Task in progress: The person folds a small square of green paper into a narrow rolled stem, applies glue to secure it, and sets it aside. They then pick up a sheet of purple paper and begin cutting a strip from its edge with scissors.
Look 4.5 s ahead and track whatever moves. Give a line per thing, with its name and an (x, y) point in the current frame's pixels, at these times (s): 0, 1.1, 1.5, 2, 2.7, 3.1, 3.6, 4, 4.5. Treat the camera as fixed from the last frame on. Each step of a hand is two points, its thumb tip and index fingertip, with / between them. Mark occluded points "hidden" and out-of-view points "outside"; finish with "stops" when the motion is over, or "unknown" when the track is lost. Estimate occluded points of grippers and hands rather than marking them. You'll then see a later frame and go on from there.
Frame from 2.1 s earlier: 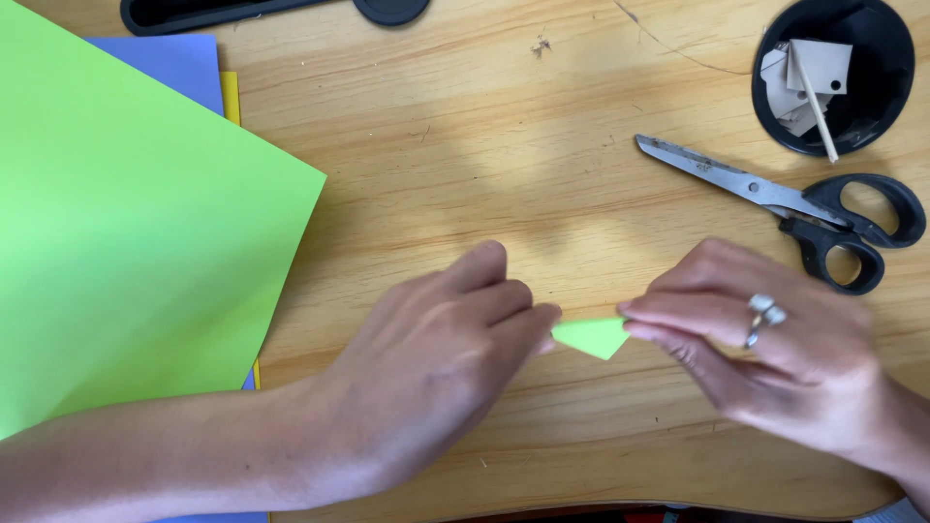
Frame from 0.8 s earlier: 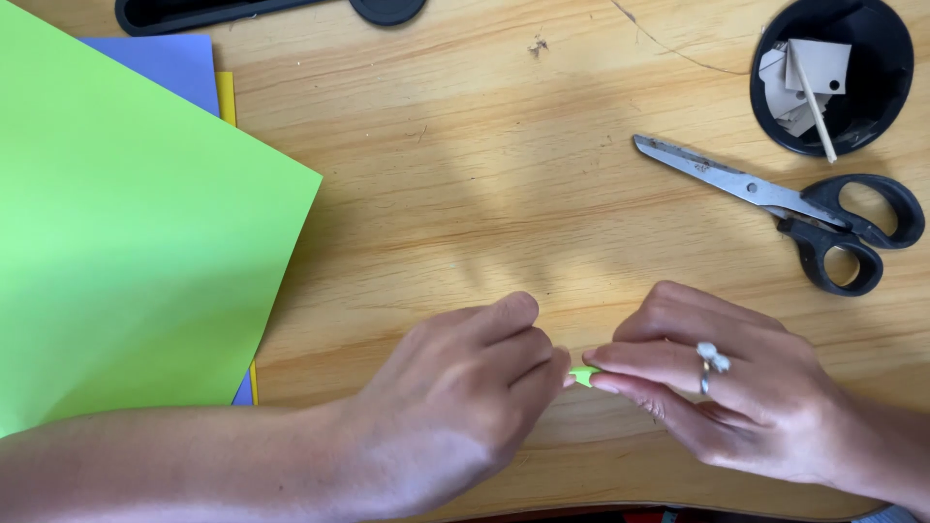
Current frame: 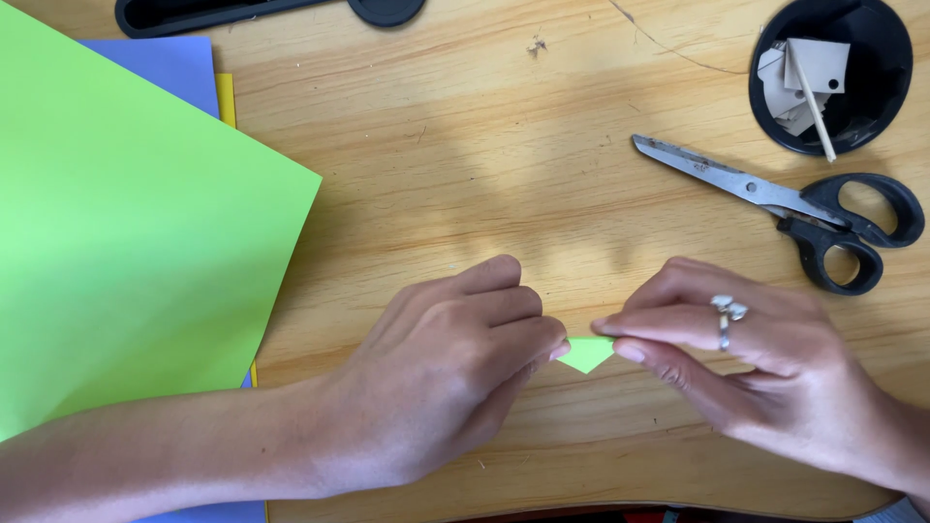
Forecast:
small green paper rolled into a stem: (586, 350) (592, 426) (589, 361) (597, 348) (598, 361) (600, 371) (598, 286) (574, 279) (577, 272)
left hand: (555, 346)/(539, 362) (584, 428)/(582, 440) (583, 373)/(559, 373) (578, 353)/(520, 385) (566, 361)/(564, 356) (594, 382)/(621, 368) (581, 312)/(598, 292) (554, 292)/(565, 288) (562, 288)/(593, 277)
right hand: (626, 356)/(595, 330) (655, 433)/(617, 402) (615, 372)/(609, 342) (631, 350)/(626, 321) (618, 367)/(618, 349) (620, 380)/(615, 342) (624, 335)/(606, 292) (590, 288)/(599, 283) (595, 277)/(603, 264)

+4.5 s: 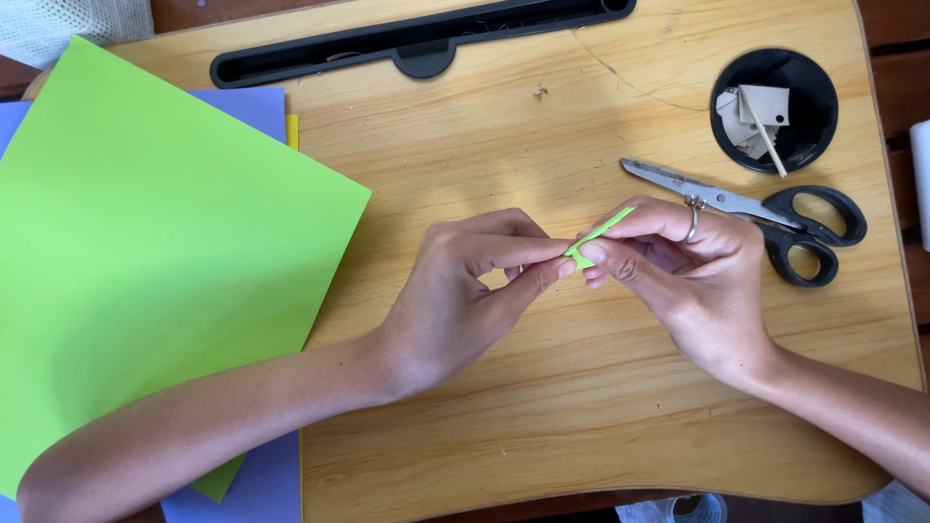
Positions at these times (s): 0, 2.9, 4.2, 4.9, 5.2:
small green paper rolled into a stem: (578, 251) (565, 267) (586, 309) (559, 270) (553, 277)
white glue bottle with orange tip: hidden (881, 275) (809, 230) (706, 213) (660, 182)
left hand: (567, 262)/(591, 250) (569, 281)/(570, 274) (588, 322)/(592, 314) (558, 287)/(537, 300) (526, 292)/(536, 303)
right hand: (593, 258)/(599, 246) outside/(878, 204) (845, 253)/(785, 180) (693, 223)/(688, 165) (646, 225)/(643, 136)

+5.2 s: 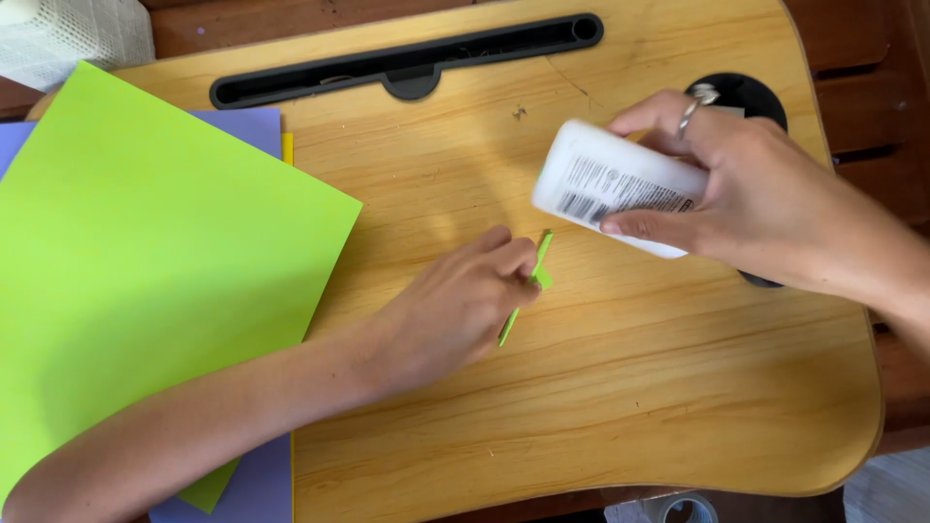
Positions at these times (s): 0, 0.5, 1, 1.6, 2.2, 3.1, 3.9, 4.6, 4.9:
small green paper rolled into a stem: (533, 282) (530, 294) (523, 306) (523, 306) (523, 306) (534, 298) (520, 285) stops
white glue bottle with orange tip: (625, 192) (522, 258) (534, 253) (552, 244) (563, 247) (554, 234) (829, 123) (688, 251) (667, 224)
left hand: (508, 297)/(517, 307) (516, 320)/(513, 313) (537, 286)/(515, 130) (528, 291)/(547, 237) (529, 292)/(550, 244) (512, 342)/(530, 323) (493, 334)/(522, 305) stops
right hand: (614, 230)/(609, 151) (582, 224)/(551, 236) (567, 275)/(486, 217) (558, 252)/(597, 204) (597, 247)/(588, 211) (551, 283)/(556, 209) (913, 91)/(825, 85) (627, 295)/(615, 219) (623, 284)/(627, 199)

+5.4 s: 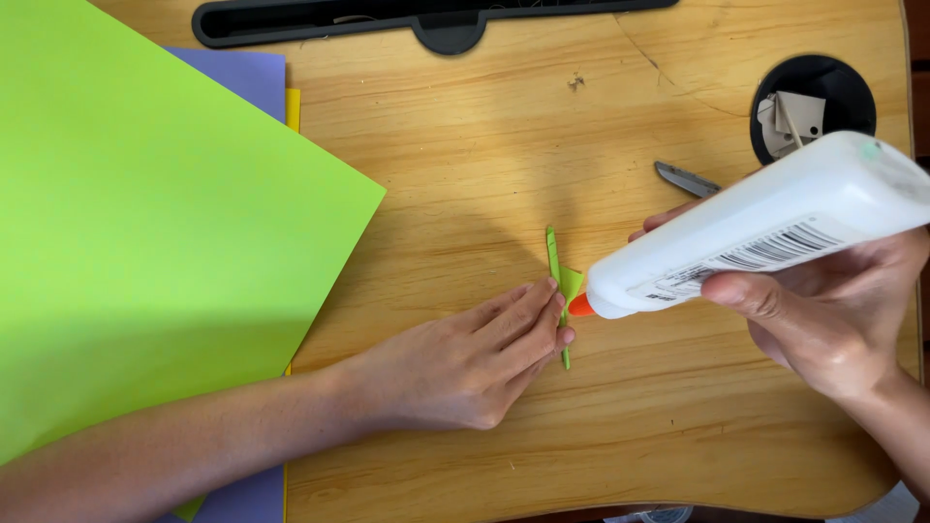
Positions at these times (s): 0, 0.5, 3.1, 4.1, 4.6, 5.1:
white glue bottle with orange tip: (763, 230) (762, 249) outside outside outside outside
left hand: (542, 356)/(569, 325) (542, 353)/(568, 322) (535, 359)/(574, 331) (537, 356)/(571, 332) (542, 362)/(562, 332) (537, 312)/(561, 276)
right hand: (717, 290)/(745, 215) (701, 309)/(724, 223) outside unknown

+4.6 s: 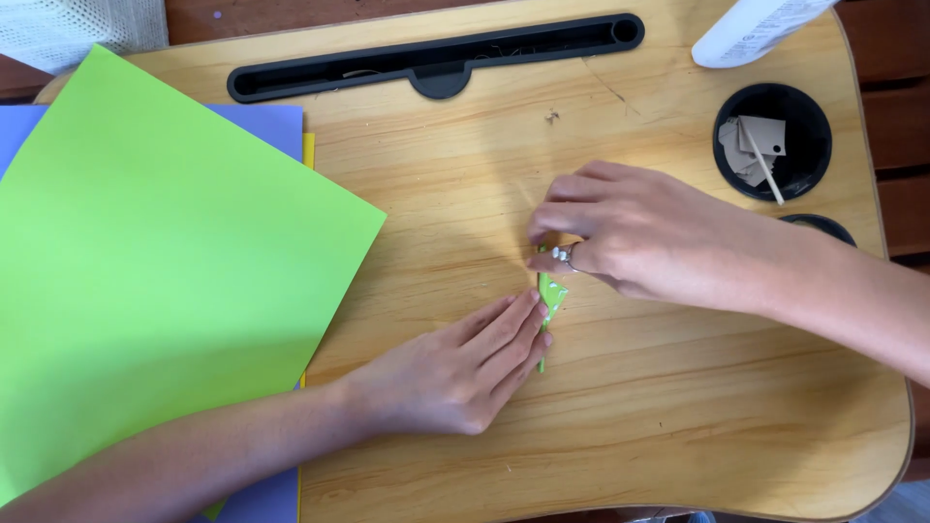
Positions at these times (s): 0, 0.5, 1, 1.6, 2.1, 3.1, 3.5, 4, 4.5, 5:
small green paper rolled into a stem: (546, 301) (543, 282) (594, 264) (538, 254) (543, 285) (535, 292) (533, 289) (536, 283) (534, 290) (525, 303)
left hand: (527, 362)/(545, 336) (517, 315)/(537, 283) (566, 263)/(559, 275) (523, 248)/(522, 262) (540, 277)/(530, 295) (522, 280)/(523, 312) (525, 282)/(523, 302) (530, 278)/(537, 297) (537, 290)/(531, 309) (540, 301)/(538, 317)
right hand: (576, 265)/(566, 274) (582, 285)/(576, 276) (623, 269)/(628, 266) (566, 257)/(554, 244) (568, 278)/(567, 268) (564, 284)/(553, 272) (563, 294)/(553, 275) (549, 279)/(547, 269) (557, 299)/(544, 273) (569, 286)/(545, 277)

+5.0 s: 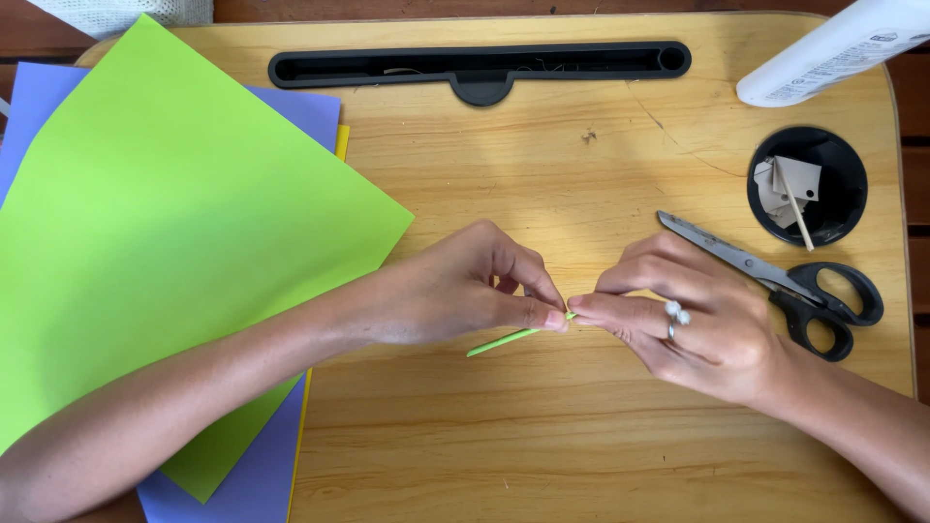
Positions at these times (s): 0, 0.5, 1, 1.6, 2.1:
small green paper rolled into a stem: (552, 323) (556, 308) (581, 294) (581, 285) (561, 226)
left hand: (567, 322)/(562, 338) (569, 308)/(579, 314) (567, 284)/(553, 302) (573, 282)/(568, 297) (568, 227)/(573, 224)
right hand: (601, 311)/(578, 299) (590, 322)/(594, 249) (591, 312)/(592, 294) (609, 285)/(600, 283) (648, 222)/(624, 216)

